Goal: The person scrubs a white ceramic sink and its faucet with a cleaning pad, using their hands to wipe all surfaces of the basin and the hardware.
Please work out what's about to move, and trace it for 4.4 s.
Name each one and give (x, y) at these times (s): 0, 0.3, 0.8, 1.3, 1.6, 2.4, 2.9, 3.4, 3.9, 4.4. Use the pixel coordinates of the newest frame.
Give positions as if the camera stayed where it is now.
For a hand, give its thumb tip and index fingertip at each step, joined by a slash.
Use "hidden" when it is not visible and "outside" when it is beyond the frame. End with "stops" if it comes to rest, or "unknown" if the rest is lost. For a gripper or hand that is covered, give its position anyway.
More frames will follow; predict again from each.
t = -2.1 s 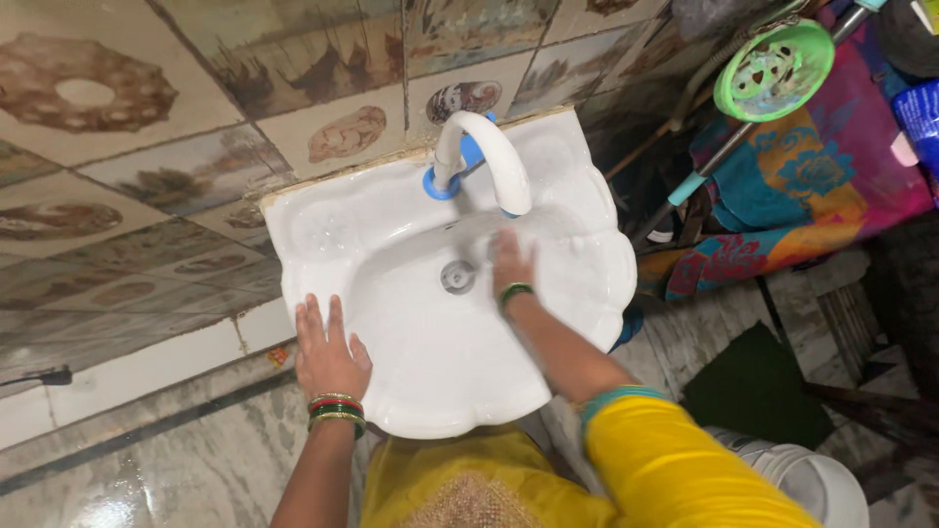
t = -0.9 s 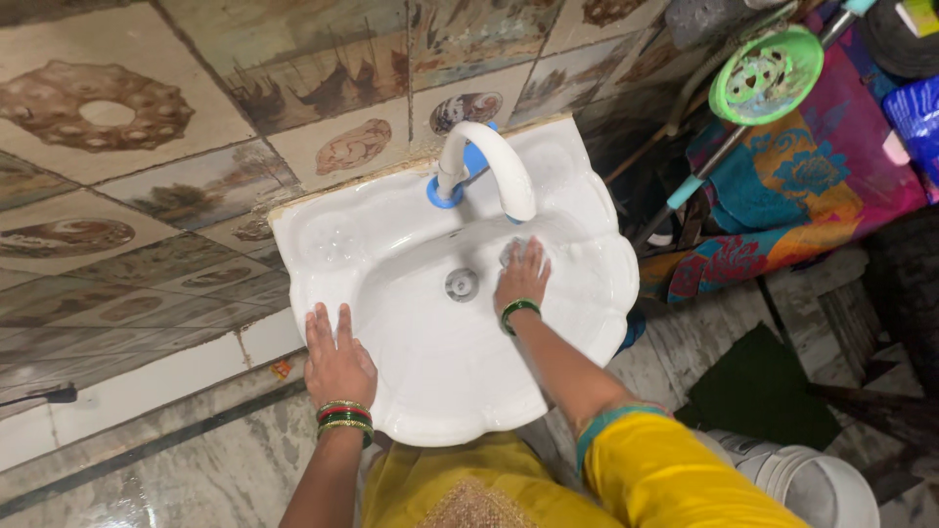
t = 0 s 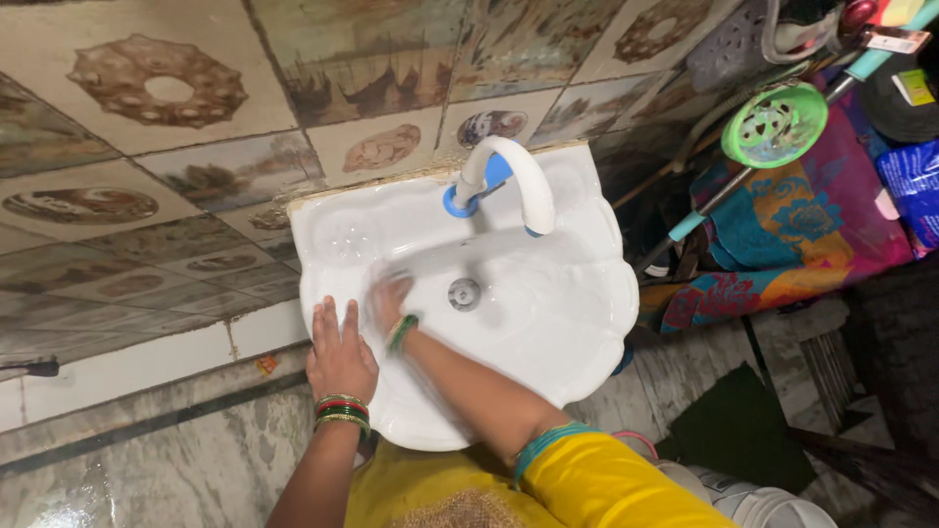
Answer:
soapy grey scrubbing pad: (387, 285) (509, 266) (376, 371) (408, 216) (388, 221) (573, 180) (609, 288) (558, 244) (526, 314) (446, 316)
left hand: (358, 341)/(350, 301) (352, 340)/(343, 302) (351, 342)/(341, 298) (357, 338)/(330, 295) (356, 338)/(321, 293) (357, 334)/(326, 289) stops
right hand: (375, 283)/(411, 278) (488, 283)/(508, 255) (379, 392)/(365, 352) (390, 242)/(395, 207) (401, 245)/(377, 221) (549, 192)/(559, 166) (605, 311)/(595, 289) (570, 268)/(549, 245) (518, 340)/(509, 315) (444, 337)/(437, 312)

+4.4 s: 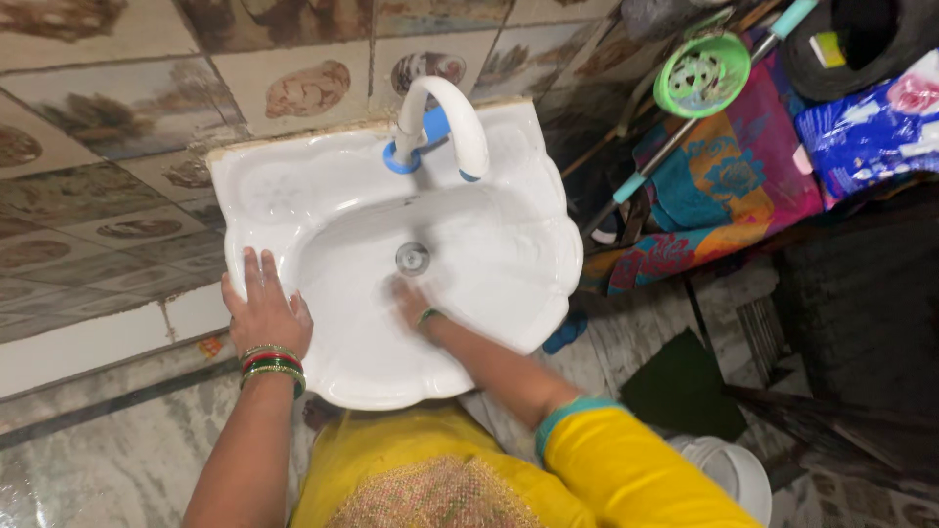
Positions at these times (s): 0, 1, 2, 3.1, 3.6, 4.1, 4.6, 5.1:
soapy grey scrubbing pad: (396, 290) (366, 340) (475, 265) (454, 329) (410, 379) (275, 353) (248, 294) (280, 189)
left hand: (296, 299)/(263, 252) (300, 304)/(272, 258) (288, 306)/(260, 259) (285, 303)/(256, 256) (369, 374)/(362, 355) (227, 320)/(240, 312) (239, 326)/(222, 312) (292, 301)/(199, 273)
right hand: (394, 312)/(387, 287) (368, 362)/(359, 336) (472, 290)/(467, 264) (468, 346)/(446, 331) (430, 398)/(401, 379) (293, 377)/(264, 361) (277, 316)/(245, 305) (285, 216)/(267, 190)

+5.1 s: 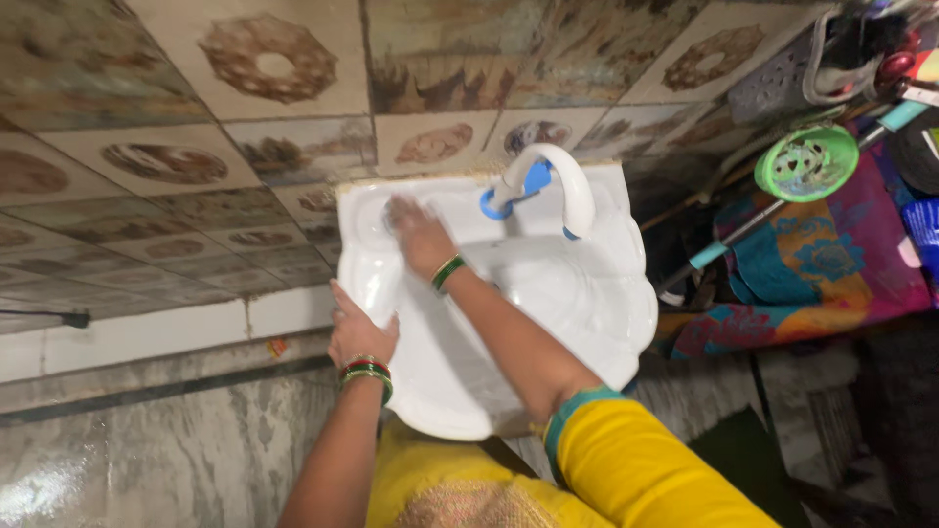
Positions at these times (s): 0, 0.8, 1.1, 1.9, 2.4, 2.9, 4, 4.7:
soapy grey scrubbing pad: (396, 216) (594, 198) (604, 208) (631, 238) (548, 365) (464, 339) (520, 289) (442, 265)
right hand: (397, 239)/(384, 215) (593, 217)/(594, 191) (541, 209)/(539, 182) (626, 250)/(631, 223) (564, 373)/(548, 355) (450, 372)/(451, 334) (513, 303)/(518, 276) (435, 240)/(494, 257)

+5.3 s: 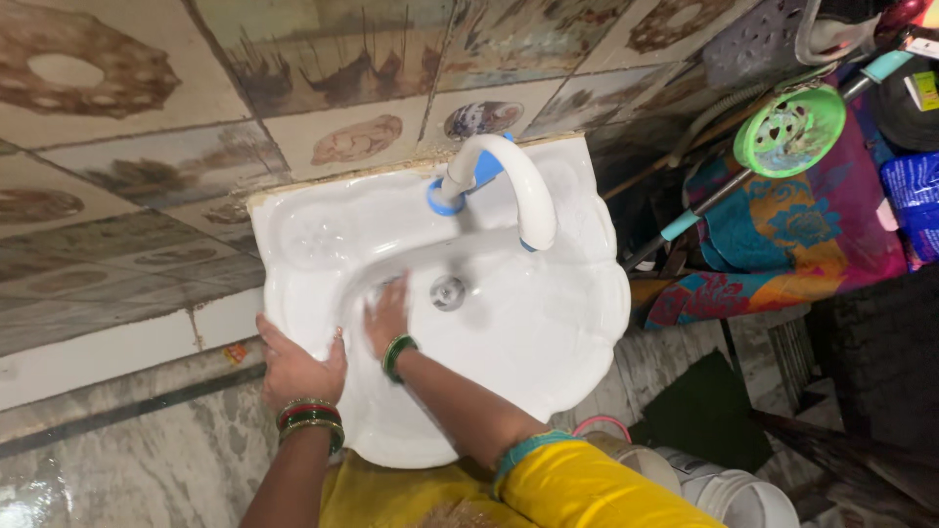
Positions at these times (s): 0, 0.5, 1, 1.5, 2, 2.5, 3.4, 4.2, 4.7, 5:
soapy grey scrubbing pad: (380, 296) (401, 290) (439, 283) (535, 323) (547, 378) (599, 325) (466, 219) (342, 213) (274, 225) (308, 218)
left hand: (340, 338)/(250, 315) (337, 336)/(250, 313) (337, 332)/(251, 309) (354, 350)/(329, 295) (465, 419)/(454, 385) (335, 376)/(303, 322) (340, 336)/(249, 331) (336, 336)/(248, 327) (330, 339)/(242, 324) (329, 340)/(243, 327)
right hand: (368, 302)/(395, 279) (382, 316)/(403, 285) (417, 308)/(423, 288) (527, 354)/(514, 334) (544, 400)/(530, 370) (582, 332)/(615, 296) (487, 251)/(471, 211) (336, 252)/(333, 206) (298, 273)/(270, 219) (320, 266)/(288, 235)

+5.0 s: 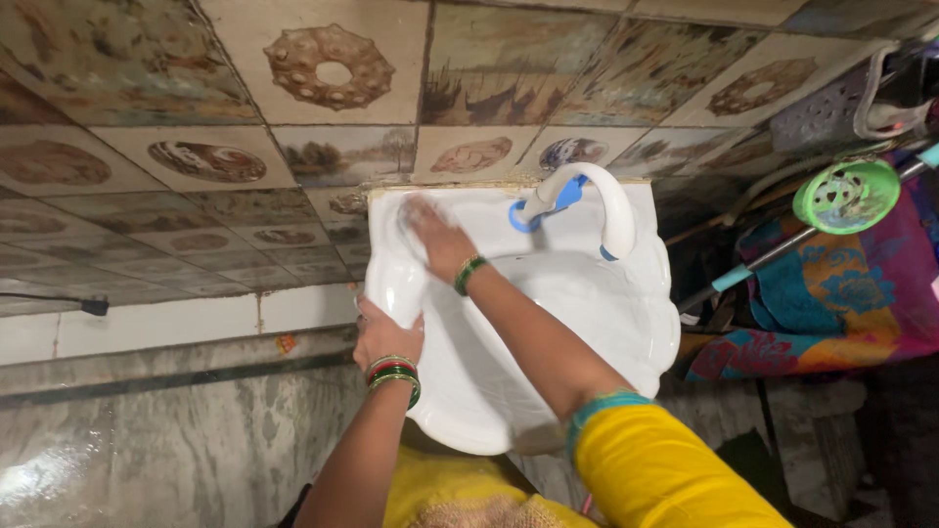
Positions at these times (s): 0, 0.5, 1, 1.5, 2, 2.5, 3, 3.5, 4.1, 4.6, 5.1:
soapy grey scrubbing pad: (414, 219) (407, 396) (430, 411) (436, 368) (616, 372) (592, 297) (558, 291) (510, 297) (553, 302) (507, 316) (472, 364)
left hand: (422, 320)/(356, 298) (371, 437)/(360, 421) (398, 361)/(373, 338) (424, 321)/(371, 291) (515, 447)/(502, 387) (435, 330)/(401, 275) (433, 318)/(366, 284) stops
right hand: (415, 260)/(397, 230) (407, 389)/(379, 366) (451, 437)/(428, 415) (435, 426)/(436, 369) (611, 419)/(604, 376) (591, 333)/(591, 311) (546, 313)/(548, 286) (514, 328)/(509, 293) (539, 328)/(537, 301) (505, 358)/(501, 321) (491, 379)/(483, 367)

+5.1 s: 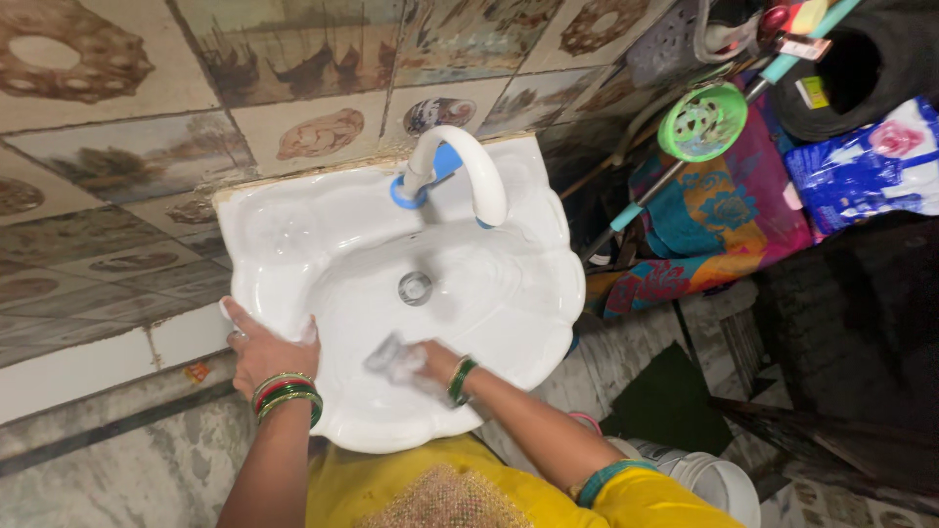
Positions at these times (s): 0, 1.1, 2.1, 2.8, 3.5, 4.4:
soapy grey scrubbing pad: (389, 356) (462, 211) (427, 228) (434, 222) (262, 240) (284, 231)
right hand: (411, 368)/(403, 356) (459, 209)/(463, 185) (448, 238)/(441, 218) (429, 243)/(430, 212) (282, 257)/(261, 241) (292, 242)/(286, 220)

